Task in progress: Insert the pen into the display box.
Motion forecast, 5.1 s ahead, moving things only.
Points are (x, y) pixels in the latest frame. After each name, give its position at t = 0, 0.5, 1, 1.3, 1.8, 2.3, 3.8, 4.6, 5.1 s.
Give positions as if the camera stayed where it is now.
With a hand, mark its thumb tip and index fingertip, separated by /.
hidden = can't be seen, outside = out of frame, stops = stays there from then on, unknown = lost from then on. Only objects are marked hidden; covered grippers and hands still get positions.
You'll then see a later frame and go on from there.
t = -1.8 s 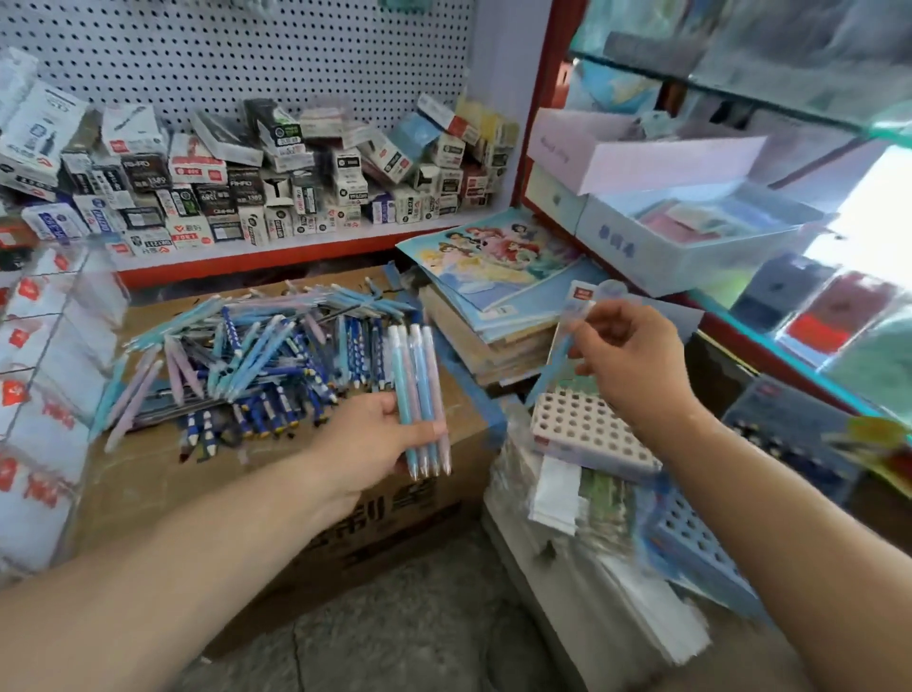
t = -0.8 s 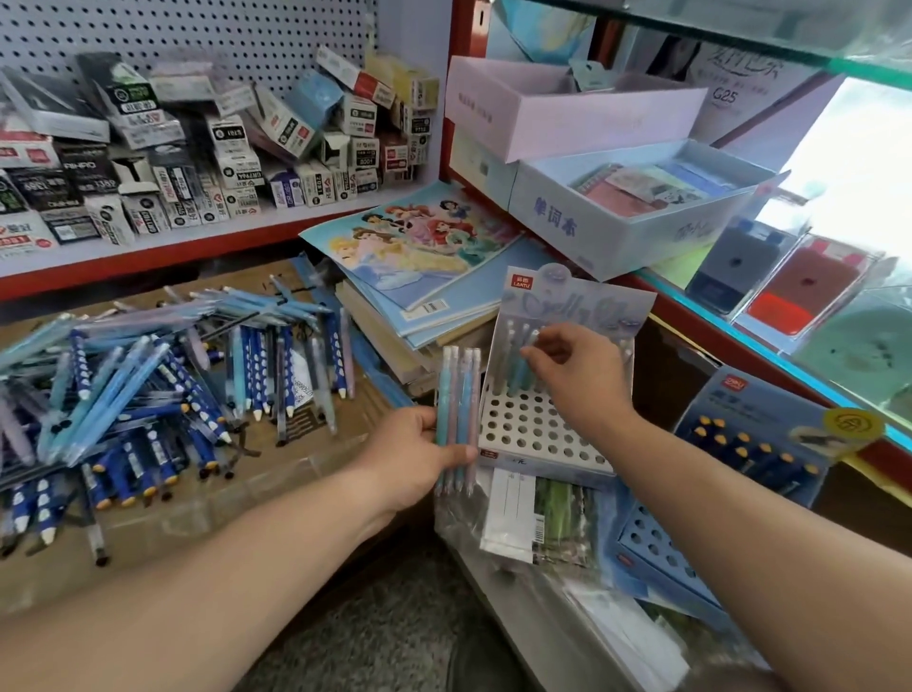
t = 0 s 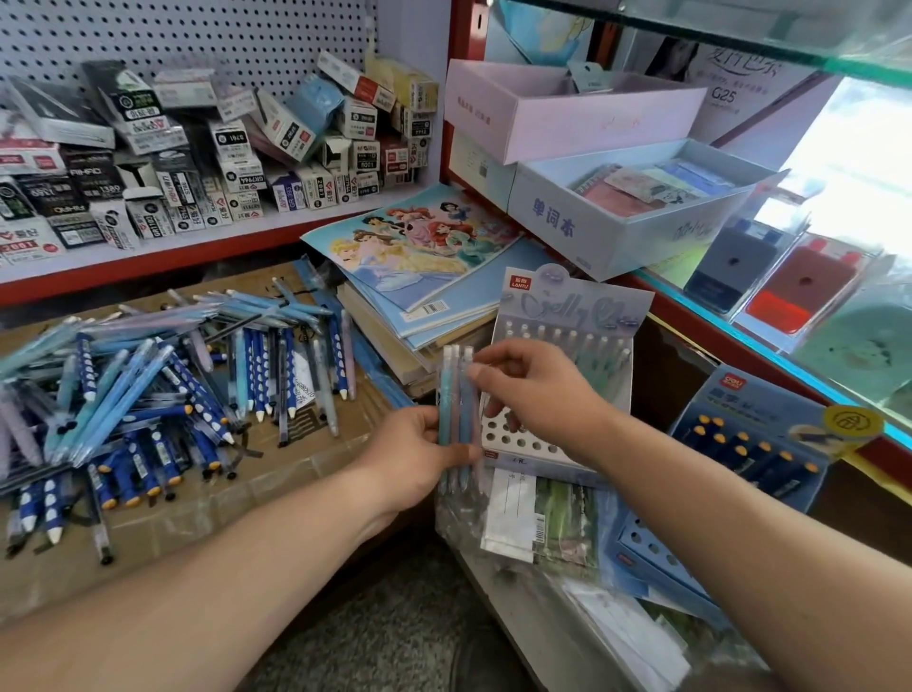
pale pink pen: (476, 417) (541, 362) stops
light blue pen: (466, 417) (460, 409) (464, 416) (466, 415) (494, 394) (553, 360) stops
pale pink pen: (455, 417) (449, 409) (453, 416) (456, 415) (462, 412) (455, 416) (573, 359) hidden hidden
teal pen: (445, 417) (440, 409) (443, 416) (446, 415) (452, 412) (447, 420) (467, 416) (492, 398) (573, 359)
left hand: (475, 454)/(476, 433) (473, 447)/(470, 429) (477, 449)/(475, 430) (480, 449)/(478, 430) (486, 451)/(482, 433) (486, 460)/(476, 428) (488, 469)/(468, 432) (495, 446)/(485, 420) (475, 415)/(471, 376)
right hand: (471, 366)/(475, 368) (550, 322)/(556, 312) (541, 353)/(541, 346) (536, 353)/(551, 352) (497, 360)/(503, 363) (561, 332)/(566, 328) (586, 327)/(588, 319) (499, 378)/(504, 370) (587, 316)/(594, 312)

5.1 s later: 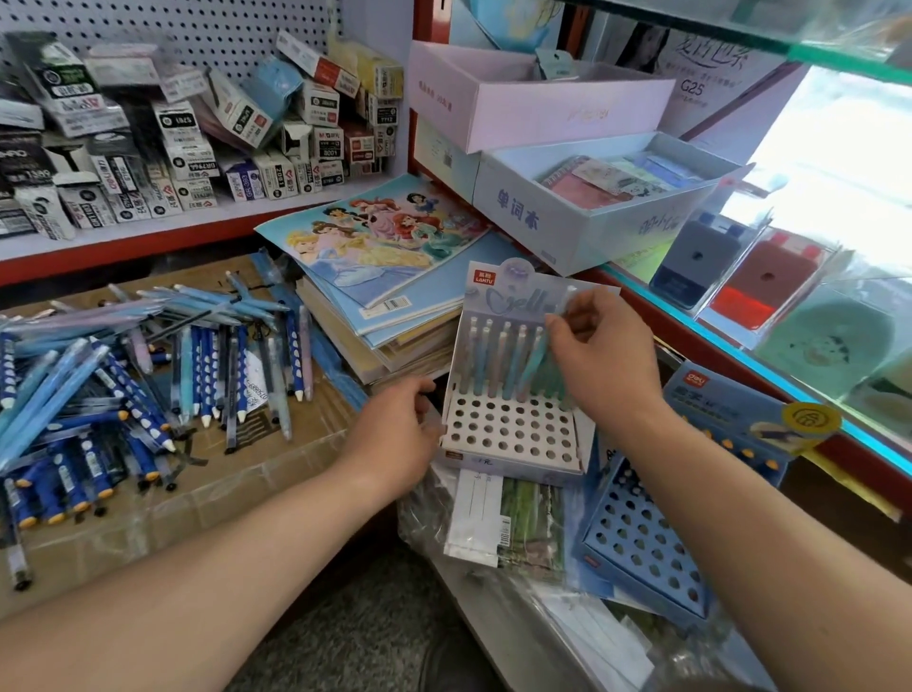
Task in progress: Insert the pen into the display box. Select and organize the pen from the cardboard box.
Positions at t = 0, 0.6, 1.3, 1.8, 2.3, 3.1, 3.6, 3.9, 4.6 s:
dark blue spotted pencil: hidden hidden hidden hidden hidden (92, 469) (82, 469) (83, 486) (16, 472)
left hand: (438, 416)/(435, 374) (458, 432)/(457, 374) (457, 436)/(455, 378) (310, 386)/(272, 337) (61, 520)/outside outside (3, 557)/outside (4, 545)/outside (1, 486)/(23, 421)
right hand: (551, 312)/(558, 308) (545, 353)/(555, 347) (540, 359)/(561, 377) (359, 435)/(363, 370) (138, 493)/(125, 411) (83, 489)/(112, 447) (68, 497)/(82, 455) (74, 536)/(115, 496) (36, 389)/(60, 399)

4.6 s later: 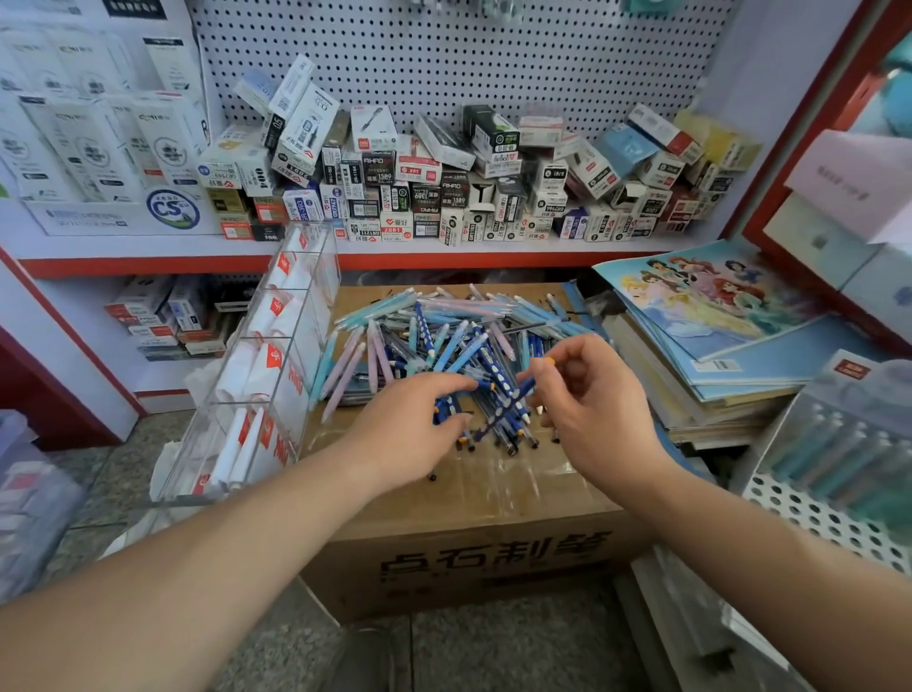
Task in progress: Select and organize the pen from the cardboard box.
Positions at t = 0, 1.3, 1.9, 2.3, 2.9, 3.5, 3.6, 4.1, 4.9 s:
dark blue spotted pencil: (506, 408) (427, 423) (460, 402) (396, 420) (409, 427) (412, 422) (416, 418) (465, 441) (396, 417)
dark blue spotted pencil: hidden (505, 385) (481, 433) (406, 421) (419, 430) (422, 422) (426, 417) (474, 441) (406, 417)
dark blue spotted pencil: hidden hidden hidden (468, 417) (468, 416) (488, 402) (494, 403) (487, 434) (416, 416)
left hand: (472, 411)/(479, 372) (438, 423)/(442, 419) (481, 412)/(482, 405) (409, 427)/(418, 416) (418, 434)/(429, 421) (431, 437)/(436, 419) (433, 434)/(439, 419) (482, 453)/(497, 434) (422, 430)/(424, 411)
right hand: (535, 359)/(542, 370) (523, 384)/(540, 407) (477, 444)/(492, 454) (454, 442)/(470, 429) (467, 424)/(482, 423) (516, 411)/(521, 413) (521, 400)/(520, 399) (495, 368)/(499, 377) (463, 411)/(441, 404)

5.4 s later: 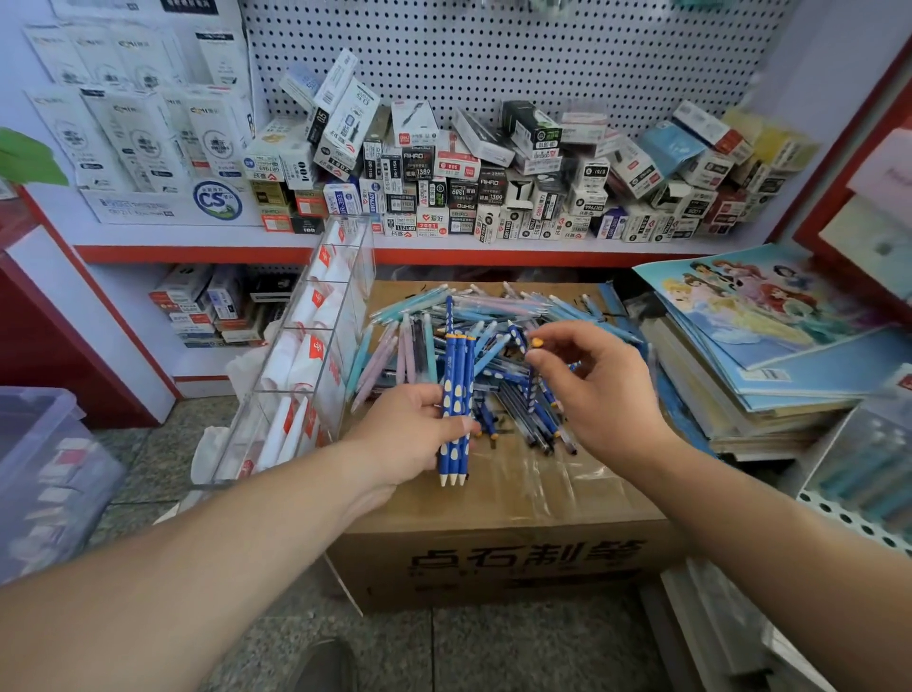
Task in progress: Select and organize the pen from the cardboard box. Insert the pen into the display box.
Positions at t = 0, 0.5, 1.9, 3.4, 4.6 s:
dark blue spotted pencil: (446, 410) (467, 425) (474, 416) outside outside
dark blue spotted pencil: (456, 410) (476, 425) (483, 416) outside outside
dark blue spotted pencil: (466, 410) (485, 427) (492, 417) outside outside
dark blue spotted pencil: (534, 378) (495, 427) (502, 417) outside outside
dark blue spotted pencil: hidden hidden (584, 411) outside hidden
left hand: (474, 427)/(476, 410) (489, 447)/(498, 419) (506, 437)/(505, 415) outside outside
right hand: (534, 352)/(529, 339) (502, 365)/(506, 366) (621, 368)/(624, 380) outside outside

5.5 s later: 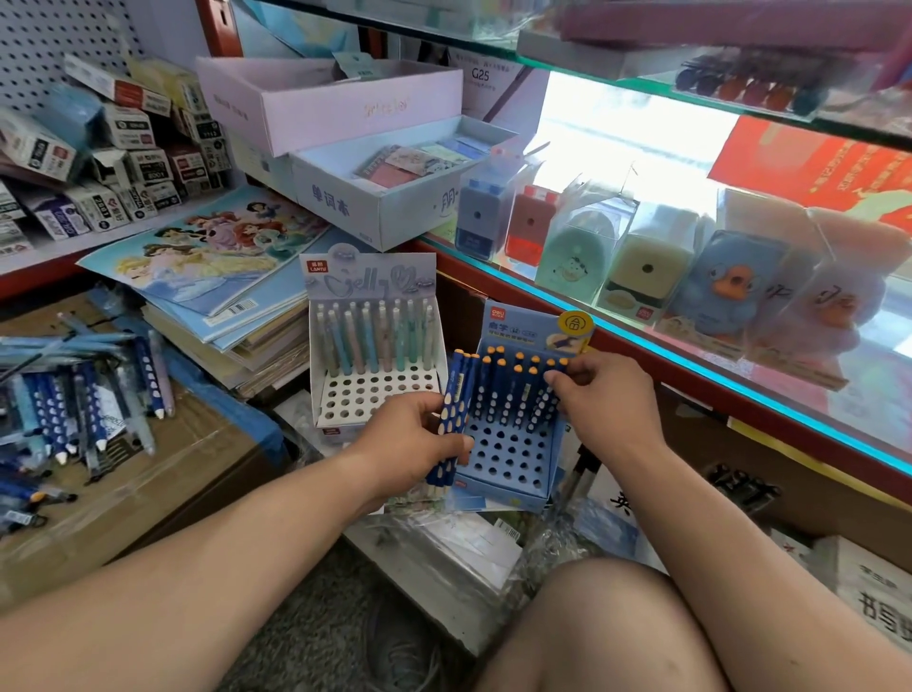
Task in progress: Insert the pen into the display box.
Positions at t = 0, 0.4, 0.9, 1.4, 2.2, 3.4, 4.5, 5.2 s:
dark blue spotted pencil: (447, 417) (450, 422) (454, 425) (469, 414) (449, 414) (462, 429) (436, 403) (439, 405)
dark blue spotted pencil: (455, 418) (458, 423) (461, 426) (477, 415) (457, 416) (472, 422) (494, 385) (483, 397)
dark blue spotted pencil: (462, 419) (465, 424) (470, 428) (503, 408) (565, 388) hidden hidden hidden
left hand: (467, 441)/(469, 427) (472, 446)/(474, 431) (477, 449)/(476, 436) (486, 442)/(492, 422) (464, 442)/(470, 420) (479, 459)/(488, 445) (448, 433)/(430, 414) (451, 435)/(434, 418)
right hand: (551, 369)/(553, 380) (550, 367)/(554, 384) (541, 385)/(550, 402) (514, 366)/(511, 376) (565, 362)/(568, 373) (481, 384)/(481, 387) (497, 362)/(494, 365) (474, 378)/(496, 392)

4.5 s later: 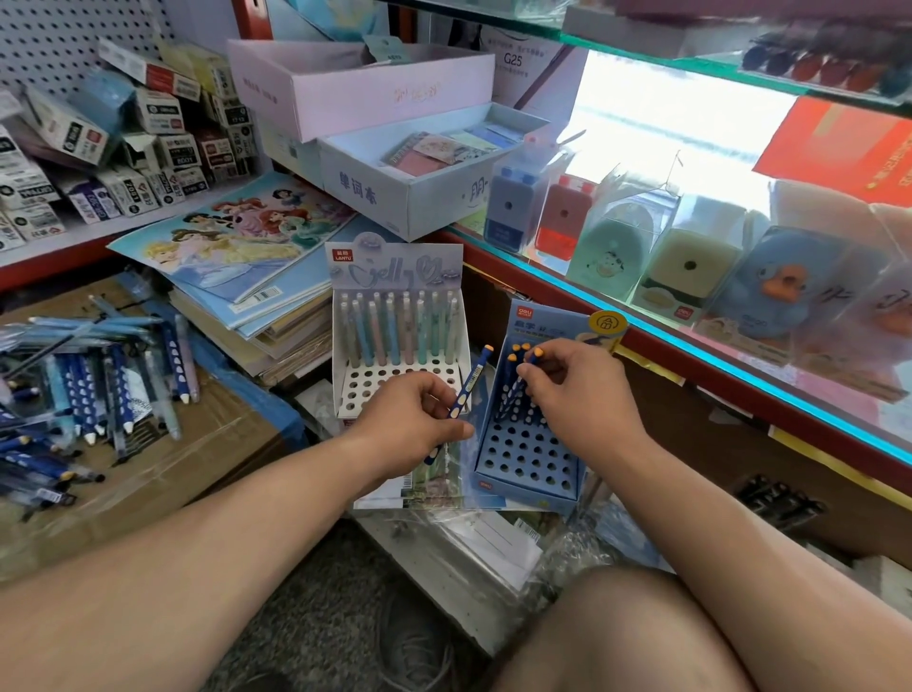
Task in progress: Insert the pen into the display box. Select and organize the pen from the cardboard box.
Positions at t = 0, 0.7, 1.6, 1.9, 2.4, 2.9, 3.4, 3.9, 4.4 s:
dark blue spotted pencil: (462, 399) (465, 402) (555, 377) (544, 391) (524, 400) (520, 398) (519, 402) hidden hidden
dark blue spotted pencil: (520, 382) (508, 394) (505, 394) (505, 394) (505, 394) (505, 394) (505, 394) hidden hidden
left hand: (471, 430)/(453, 409) (474, 432)/(458, 414) (485, 443)/(474, 409) (493, 470)/(480, 420) (495, 472)/(487, 423) (493, 474)/(484, 428) (286, 452)/(261, 402) outside outside
right hand: (524, 359)/(521, 362) (499, 375)/(521, 390) (557, 345)/(557, 354) (544, 367)/(546, 381) (512, 383)/(530, 399) (504, 408)/(532, 432) (328, 438)/(333, 380) (64, 502)/(50, 424) (24, 520)/(66, 478)

